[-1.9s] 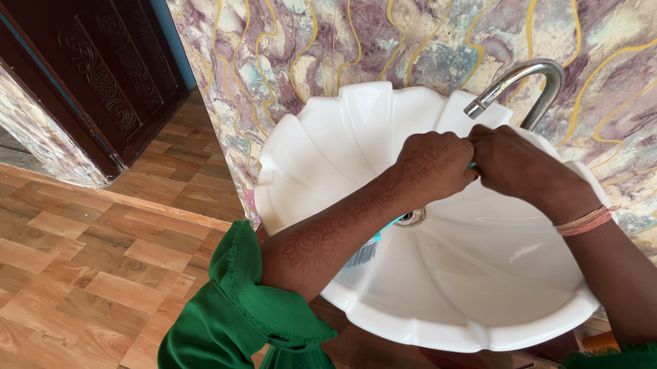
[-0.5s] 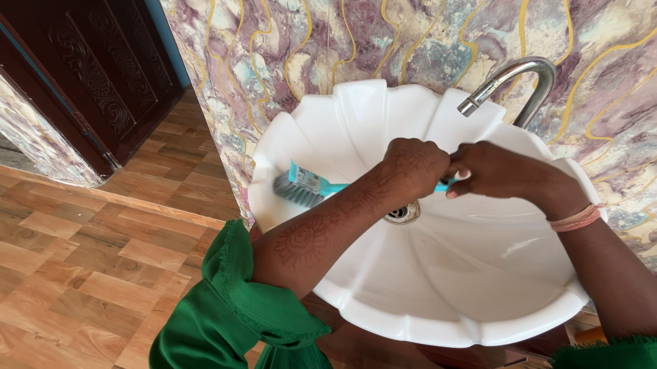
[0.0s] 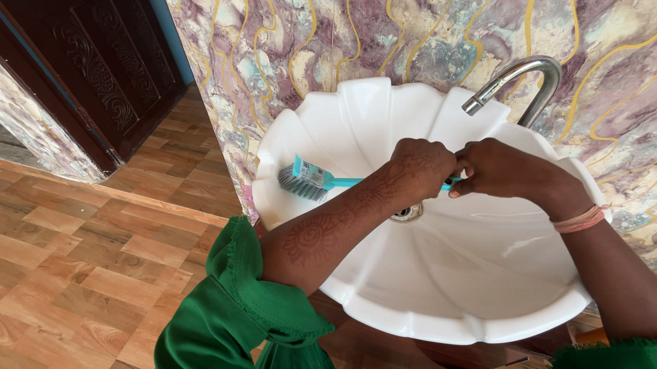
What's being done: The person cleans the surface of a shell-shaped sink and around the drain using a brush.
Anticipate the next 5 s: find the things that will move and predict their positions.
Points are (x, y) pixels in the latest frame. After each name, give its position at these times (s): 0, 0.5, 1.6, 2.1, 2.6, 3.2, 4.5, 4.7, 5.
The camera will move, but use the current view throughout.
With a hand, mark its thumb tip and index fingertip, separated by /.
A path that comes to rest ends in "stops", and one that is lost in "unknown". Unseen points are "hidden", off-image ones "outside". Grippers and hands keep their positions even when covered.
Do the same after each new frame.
turquoise scrub brush: (359, 182) (398, 159) (425, 201) (511, 245) (494, 264) (486, 237) (483, 240) (443, 212) (450, 210)
left hand: (430, 191)/(437, 180) (431, 175)/(438, 171) (450, 218)/(458, 215) (538, 241)/(584, 229) (536, 268)/(567, 256) (532, 236)/(564, 232) (524, 241)/(544, 233) (473, 238)/(488, 233) (476, 230)/(490, 225)
right hand: (453, 198)/(452, 180) (467, 174)/(457, 172) (482, 210)/(453, 181) (428, 220)/(404, 193) (505, 216)/(533, 194) (531, 245)/(567, 248) (516, 210)/(518, 198) (478, 190)/(461, 171) (483, 208)/(454, 165)

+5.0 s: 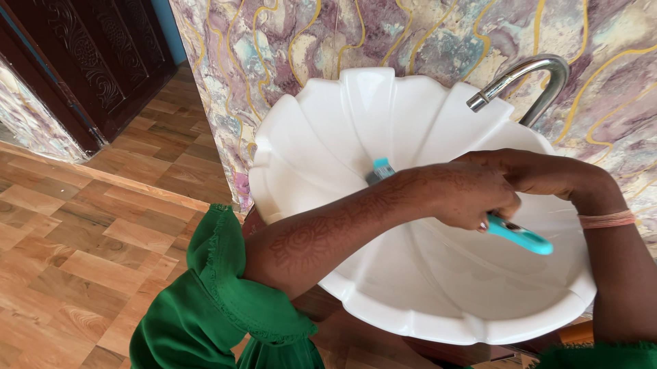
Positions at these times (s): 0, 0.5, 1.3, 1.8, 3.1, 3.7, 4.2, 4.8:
turquoise scrub brush: (452, 208) (474, 223) (510, 210) (507, 185) (485, 190) (470, 186) (446, 157) (440, 165)
left hand: (477, 230)/(492, 225) (505, 242)/(520, 232) (524, 227)/(552, 224) (490, 193)/(559, 179) (486, 237)/(500, 235) (494, 222)/(502, 222) (465, 195)/(468, 196) (457, 200)/(459, 202)
right hand: (483, 208)/(455, 163) (485, 211)/(445, 169) (476, 184)/(467, 170) (485, 177)/(480, 157) (485, 179)/(472, 160) (453, 172)/(442, 147) (433, 149)/(428, 121) (427, 153)/(424, 117)

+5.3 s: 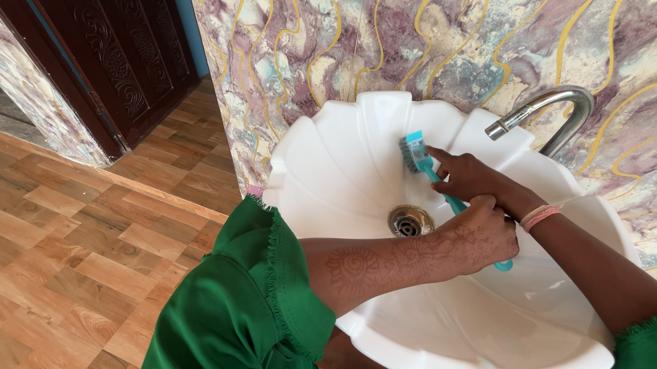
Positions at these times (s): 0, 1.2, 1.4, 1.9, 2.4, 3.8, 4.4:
turquoise scrub brush: (454, 200) (536, 182) (556, 206) (518, 187) (497, 208) (465, 247) (462, 250)
left hand: (470, 239)/(476, 240) (572, 197)/(583, 169) (593, 201)/(623, 183) (504, 186)/(524, 190) (421, 193)/(429, 179) (399, 203)/(400, 165) (424, 180)/(405, 164)
right hand: (435, 188)/(429, 145) (488, 166)/(485, 151) (499, 172)/(494, 156) (492, 187)/(473, 181) (463, 214)/(450, 212) (445, 249)/(436, 241) (440, 243)/(429, 240)

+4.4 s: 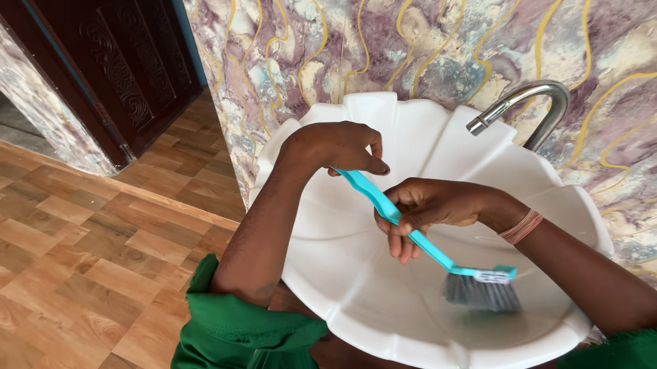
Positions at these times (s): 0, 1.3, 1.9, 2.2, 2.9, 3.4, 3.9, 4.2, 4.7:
turquoise scrub brush: (421, 241) (441, 250) (400, 250) (384, 260) (412, 229) (420, 206) (416, 198) (405, 204) (389, 221)
left hand: (386, 177)/(372, 163) (400, 84)/(421, 102) (447, 140)/(450, 141) (445, 141)/(447, 145) (423, 165)/(443, 175) (396, 188)/(416, 185) (388, 223)/(392, 221) (377, 226)/(378, 220) (375, 225)/(369, 220)
right hand: (396, 234)/(391, 232) (461, 266)/(438, 264) (414, 283)/(400, 267) (390, 288)/(385, 271) (415, 260)/(400, 248) (419, 231)/(408, 220) (503, 191)/(441, 163) (521, 182)/(460, 155) (454, 219)/(437, 206)

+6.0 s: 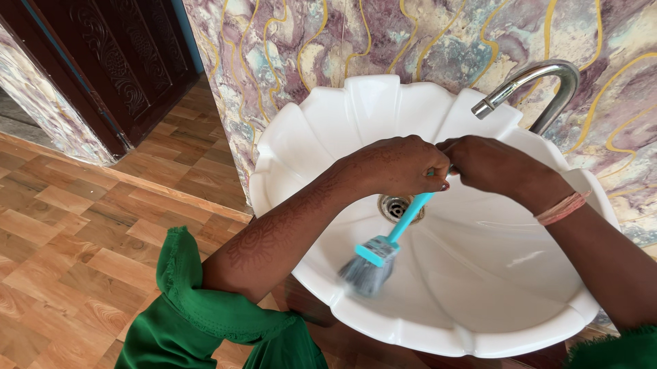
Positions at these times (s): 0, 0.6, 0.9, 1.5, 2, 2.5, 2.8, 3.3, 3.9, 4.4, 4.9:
turquoise scrub brush: (409, 216) (415, 220) (414, 219) (411, 210) (378, 177) (376, 168) (371, 190) (380, 177) (369, 189) (360, 191) (409, 221)
left hand: (446, 190)/(428, 186) (442, 203)/(433, 202) (440, 208)/(429, 205) (432, 205)/(429, 188) (424, 206)/(422, 179) (415, 205)/(415, 173) (422, 205)/(415, 172) (425, 199)/(412, 171) (412, 229)/(396, 211) (399, 226)/(388, 212) (403, 239)/(418, 242)
right hand: (459, 173)/(439, 168) (468, 166)/(436, 158) (468, 165)/(436, 158) (475, 155)/(449, 150) (463, 173)/(440, 164) (453, 184)/(433, 173) (441, 200)/(425, 195) (441, 212)/(441, 201) (429, 234)/(423, 219) (433, 223)/(425, 211) (436, 189)/(434, 180)

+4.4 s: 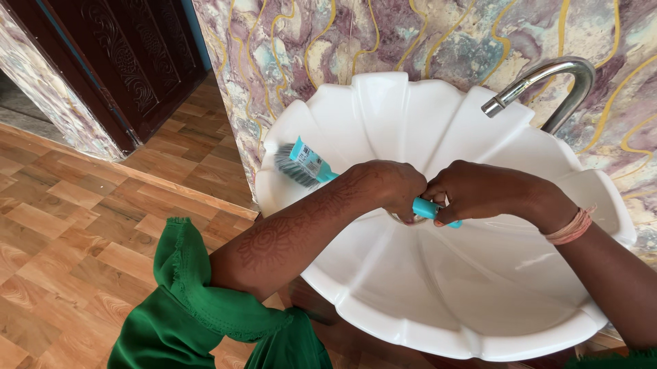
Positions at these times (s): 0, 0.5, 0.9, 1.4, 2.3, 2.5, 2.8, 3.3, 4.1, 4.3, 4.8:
turquoise scrub brush: (368, 191) (417, 222) (438, 234) (417, 196) (482, 270) (474, 303) (483, 325) (472, 341) outside outside outside
left hand: (408, 226)/(397, 212) (411, 239)/(427, 243) (429, 249)/(440, 253) (415, 215)/(426, 221) (453, 265)/(505, 256) (451, 305)/(496, 290) (449, 312)/(478, 301) (436, 333)/(479, 305) outside/(502, 357) outside/(495, 347) outside
right hand: (442, 224)/(434, 211) (446, 189)/(444, 180) (449, 189)/(442, 180) (457, 191)/(441, 182) (573, 259)/(502, 242) outside/(508, 305) outside/(517, 321) (500, 337)/(495, 316) outside outside outside

